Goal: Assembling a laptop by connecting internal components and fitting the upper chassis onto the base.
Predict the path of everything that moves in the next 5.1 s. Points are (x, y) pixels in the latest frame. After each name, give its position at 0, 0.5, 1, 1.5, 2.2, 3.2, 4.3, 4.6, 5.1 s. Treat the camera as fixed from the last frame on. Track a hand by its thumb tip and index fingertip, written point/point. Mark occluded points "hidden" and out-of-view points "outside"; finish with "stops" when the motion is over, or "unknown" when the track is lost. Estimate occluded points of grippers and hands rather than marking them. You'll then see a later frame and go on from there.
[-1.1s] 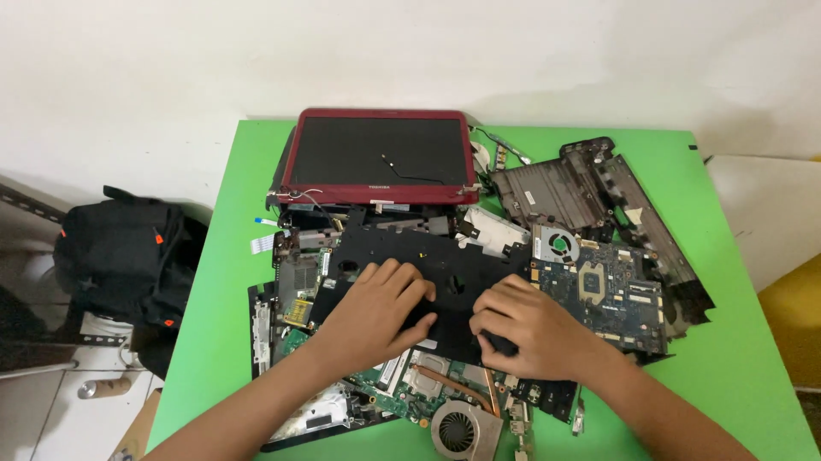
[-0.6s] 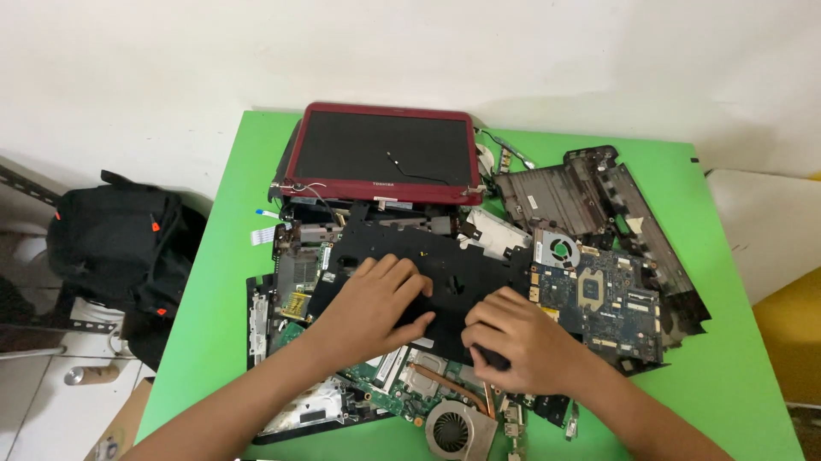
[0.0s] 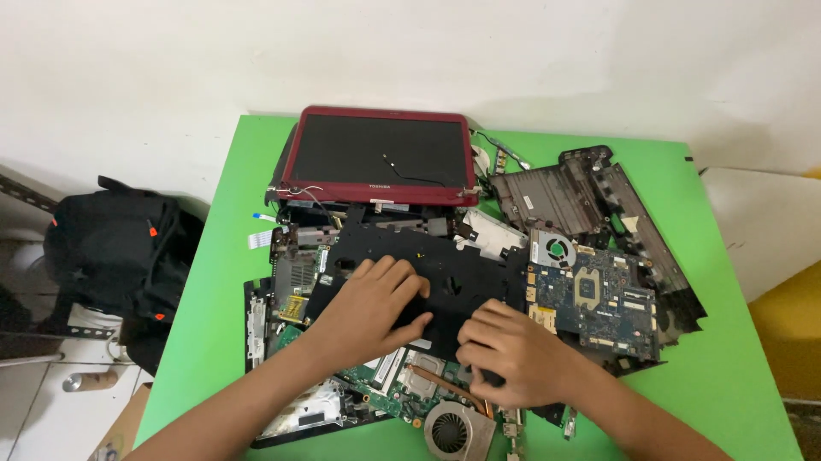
black laptop cover panel: (417, 291) (418, 290) (416, 291) (417, 291) (417, 291) (418, 292) (424, 295) (429, 302) (455, 263)
small black wiping pad: (493, 375) (499, 371) (510, 363) (519, 347) (526, 342) (532, 332) (565, 261) (577, 248) (606, 245)
left hand: (432, 316)/(422, 297) (431, 316)/(422, 296) (431, 316)/(422, 296) (431, 315)/(422, 296) (431, 317)/(422, 296) (430, 317)/(418, 299) (420, 364)/(427, 299) (415, 369)/(434, 312) (410, 312)/(408, 288)
right hand: (468, 361)/(469, 365) (479, 356)/(488, 360) (489, 346)/(495, 357) (497, 339)/(506, 345) (509, 348)/(514, 347) (515, 332)/(515, 336) (544, 246)/(541, 237) (560, 234)/(556, 227) (591, 220)/(586, 215)

